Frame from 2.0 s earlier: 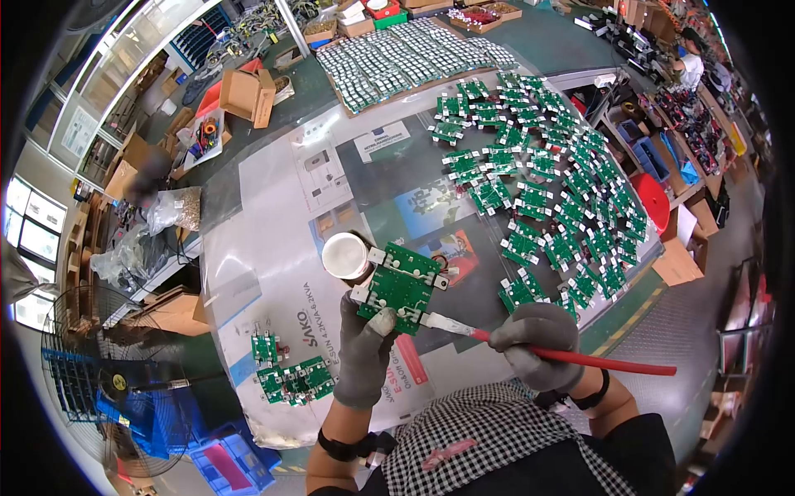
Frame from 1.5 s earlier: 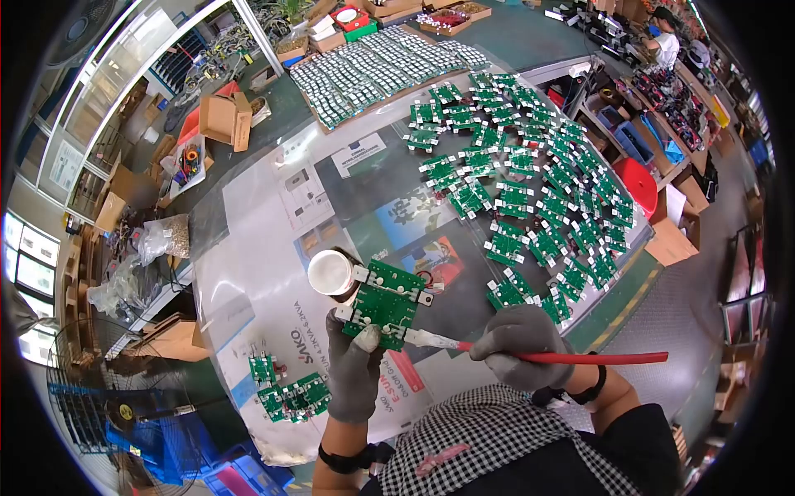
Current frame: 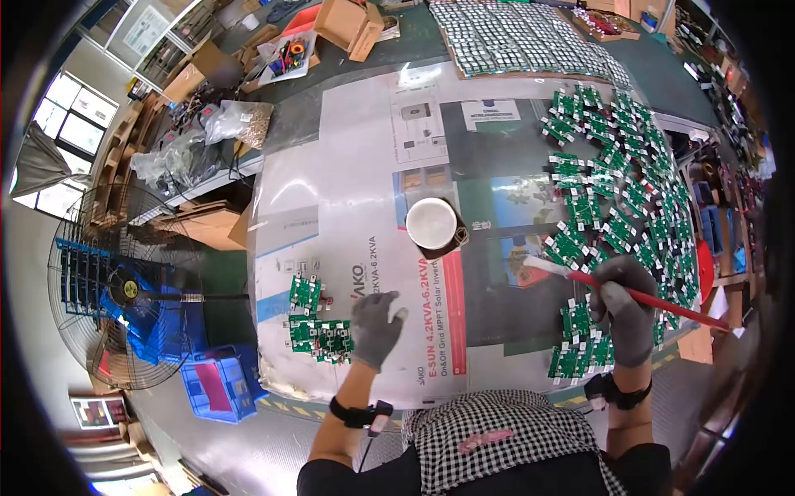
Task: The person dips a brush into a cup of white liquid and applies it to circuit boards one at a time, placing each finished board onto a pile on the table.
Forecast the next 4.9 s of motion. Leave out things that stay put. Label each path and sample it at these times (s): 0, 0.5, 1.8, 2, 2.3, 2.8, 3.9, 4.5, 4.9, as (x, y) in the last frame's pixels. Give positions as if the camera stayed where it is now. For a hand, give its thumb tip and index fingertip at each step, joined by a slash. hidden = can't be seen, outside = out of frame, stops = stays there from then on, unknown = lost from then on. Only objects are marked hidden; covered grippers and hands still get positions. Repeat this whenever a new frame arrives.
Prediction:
red-handled brush: (627, 294) (474, 212) (615, 345) (618, 346) (613, 367) (621, 387) (646, 377) (680, 356) (633, 310)
green circuit board: (339, 339) (392, 336) (453, 374) (451, 374) (449, 368) (479, 289) (504, 292) (534, 348) (534, 347)
left hand: (404, 312)/(395, 294) (383, 328)/(375, 321) (454, 350)/(468, 331) (448, 350)/(462, 331) (446, 345)/(460, 324) (461, 326)/(459, 275) (490, 332)/(479, 277) (526, 353)/(529, 330) (419, 326)/(412, 301)
right hand: (609, 288)/(599, 279) (441, 216)/(438, 218) (565, 359)/(549, 359) (573, 360)/(557, 360) (564, 384)/(550, 387) (589, 375)/(579, 371) (614, 358)/(608, 353) (659, 343)/(654, 334) (610, 304)/(604, 295)

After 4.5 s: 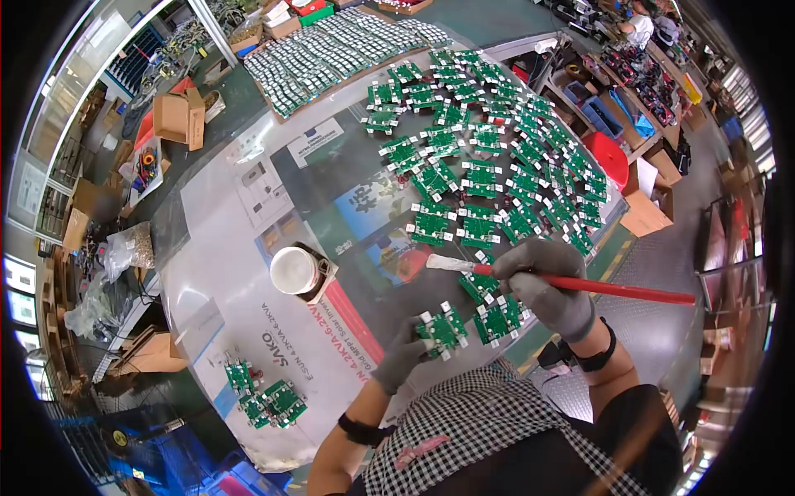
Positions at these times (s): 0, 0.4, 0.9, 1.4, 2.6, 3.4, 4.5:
red-handled brush: (559, 281) (463, 267) (312, 246) (325, 230) (462, 316) (474, 312) (487, 332)
green circuit board: (283, 402) (283, 402) (293, 381) (293, 348) (337, 408) (330, 399) (311, 326)
left hand: (432, 340)/(429, 317) (327, 362)/(309, 344) (285, 377)/(281, 380) (274, 355)/(267, 335) (311, 392)/(332, 364) (302, 385)/(319, 357) (309, 367)/(287, 330)
right hand: (518, 282)/(501, 279) (436, 272)/(421, 269) (284, 259)/(281, 263) (301, 247)/(300, 256) (419, 351)/(406, 357) (431, 348)/(414, 354) (439, 329)/(419, 328)

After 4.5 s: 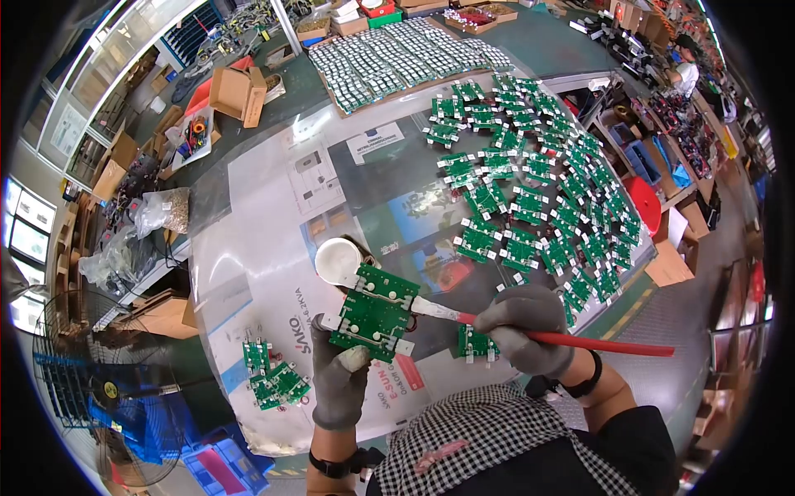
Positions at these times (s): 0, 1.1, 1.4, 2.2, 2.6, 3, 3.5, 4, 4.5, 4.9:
red-handled brush: (542, 336) (522, 248) (391, 228) (372, 222) (428, 263) (494, 312) (518, 336) (509, 349) (520, 370) (538, 369)
green circuit board: (374, 312) (446, 212) stops
green circuit board: (286, 383) (286, 383) (286, 383) (308, 387) (338, 366) (359, 394) (365, 406) (360, 395) (365, 313) (379, 302)
left hand: (363, 353)/(343, 315) (407, 260)/(396, 248) (270, 374)/(255, 368) (310, 378)/(302, 377) (341, 349)/(347, 332) (366, 372)/(371, 353) (368, 377)/(372, 360) (362, 367)/(367, 350) (356, 331)/(340, 312) (370, 324)/(348, 310)
right hand: (499, 330)/(483, 326) (498, 249)/(484, 246) (366, 242)/(359, 245) (354, 235)/(351, 242) (409, 280)/(395, 290) (449, 344)/(435, 348) (462, 364)/(450, 366) (462, 377)/(449, 379) (472, 369)/(459, 366) (486, 362)/(473, 363)

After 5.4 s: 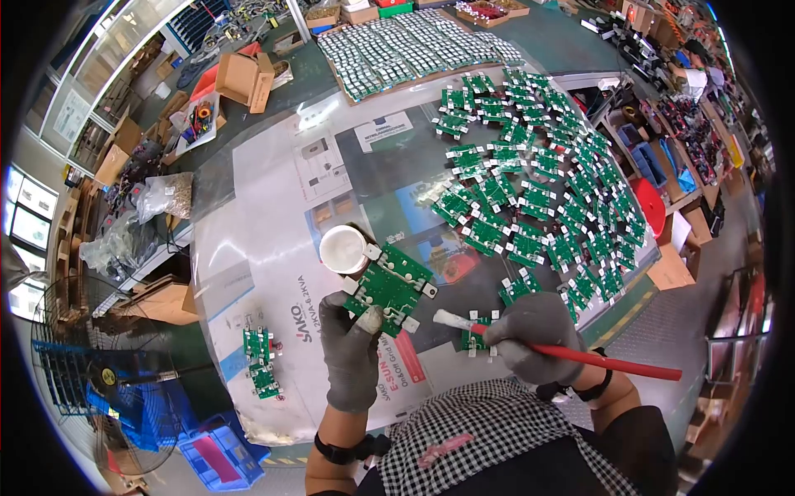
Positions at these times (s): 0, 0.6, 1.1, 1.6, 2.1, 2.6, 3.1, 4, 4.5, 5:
red-handled brush: (556, 351) (553, 327) (530, 300) (413, 234) (377, 220) (467, 275) (511, 328) (535, 329) (547, 358) (548, 357)
green circuit board: (390, 289) (398, 288) (462, 285) (470, 281) stops
green circuit board: (258, 345) (258, 345) (258, 345) (263, 345) (301, 327) (364, 361) (381, 385) (380, 324) (413, 289) (409, 295)
left hand: (374, 312)/(352, 297) (379, 312)/(360, 295) (450, 293)/(439, 278) (252, 342)/(247, 341) (285, 322)/(281, 325) (354, 343)/(346, 339) (373, 364)/(364, 359) (358, 336)/(363, 303) (407, 320)/(395, 293) (400, 322)/(393, 298)
right hand: (503, 345)/(493, 340) (511, 326)/(498, 320) (499, 299)/(484, 299) (381, 250)/(370, 246) (353, 237)/(346, 246) (440, 298)/(425, 303) (461, 347)/(445, 350) (493, 335)/(474, 334) (505, 349)/(496, 345) (502, 354)/(494, 352)

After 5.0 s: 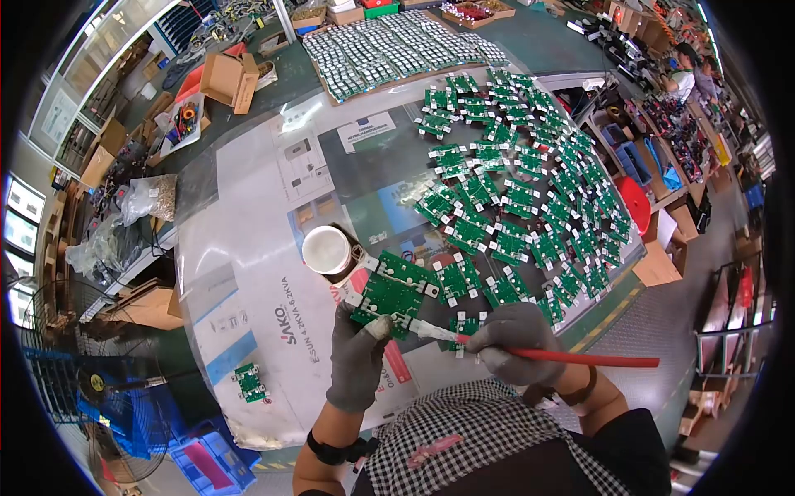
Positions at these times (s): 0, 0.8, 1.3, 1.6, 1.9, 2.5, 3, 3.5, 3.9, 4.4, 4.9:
red-handled brush: (534, 353) (544, 303) (561, 268) (505, 244) (404, 231) (353, 227) (422, 252) (486, 299) (506, 313) (521, 289) (517, 339)
green circuit board: (391, 294) (385, 274) (408, 161) (406, 144) stops
green circuit board: (250, 383) (250, 383) (250, 383) (250, 383) (250, 383) (251, 351) (342, 351) (348, 363) (353, 372) (342, 334) (372, 282)
left hand: (383, 321)/(375, 297) (373, 306)/(364, 284) (406, 178)/(398, 174) (358, 271)/(352, 253) (234, 393)/(236, 399) (241, 365)/(240, 363) (315, 338)/(322, 323) unknown
right hand: (487, 351)/(479, 349) (499, 299)/(487, 300) (534, 264)/(522, 264) (486, 244)/(478, 239) (387, 234)/(380, 232) (326, 242)/(325, 247) (410, 260)/(394, 271) (442, 325)/(425, 329) (457, 344)/(441, 346) (479, 303)/(460, 303) (470, 333)/(458, 329)

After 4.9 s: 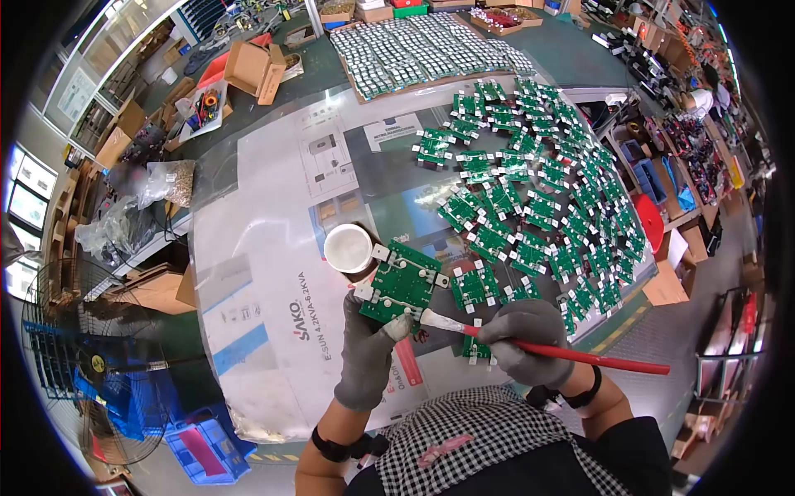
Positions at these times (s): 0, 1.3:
red-handled brush: (544, 350) (570, 302)
left hand: (406, 320)/(381, 284) (408, 301)/(401, 266)
right hand: (499, 342)/(489, 337) (531, 296)/(518, 292)

